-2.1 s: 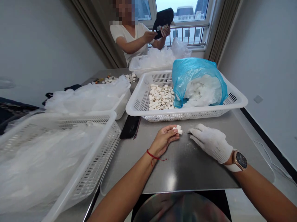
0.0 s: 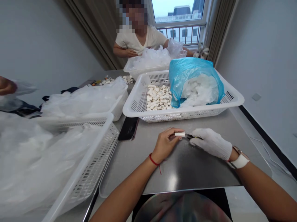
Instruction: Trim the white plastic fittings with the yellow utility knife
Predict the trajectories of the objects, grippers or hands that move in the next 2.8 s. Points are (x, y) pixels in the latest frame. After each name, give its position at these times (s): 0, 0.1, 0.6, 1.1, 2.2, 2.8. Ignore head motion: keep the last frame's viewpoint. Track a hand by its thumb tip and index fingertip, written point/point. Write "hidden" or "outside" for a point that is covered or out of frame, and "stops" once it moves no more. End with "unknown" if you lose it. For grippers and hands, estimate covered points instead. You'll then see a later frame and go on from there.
yellow utility knife: (196, 138) (197, 139) (191, 134) (191, 137) stops
left hand: (183, 137)/(184, 132) (183, 138)/(186, 133) (179, 132)/(178, 130) (180, 133)/(179, 129) stops
right hand: (192, 139)/(193, 143) (192, 140)/(195, 145) (190, 135)/(191, 134) (189, 138)/(191, 138) (190, 138)/(190, 138) (190, 137)/(191, 136)

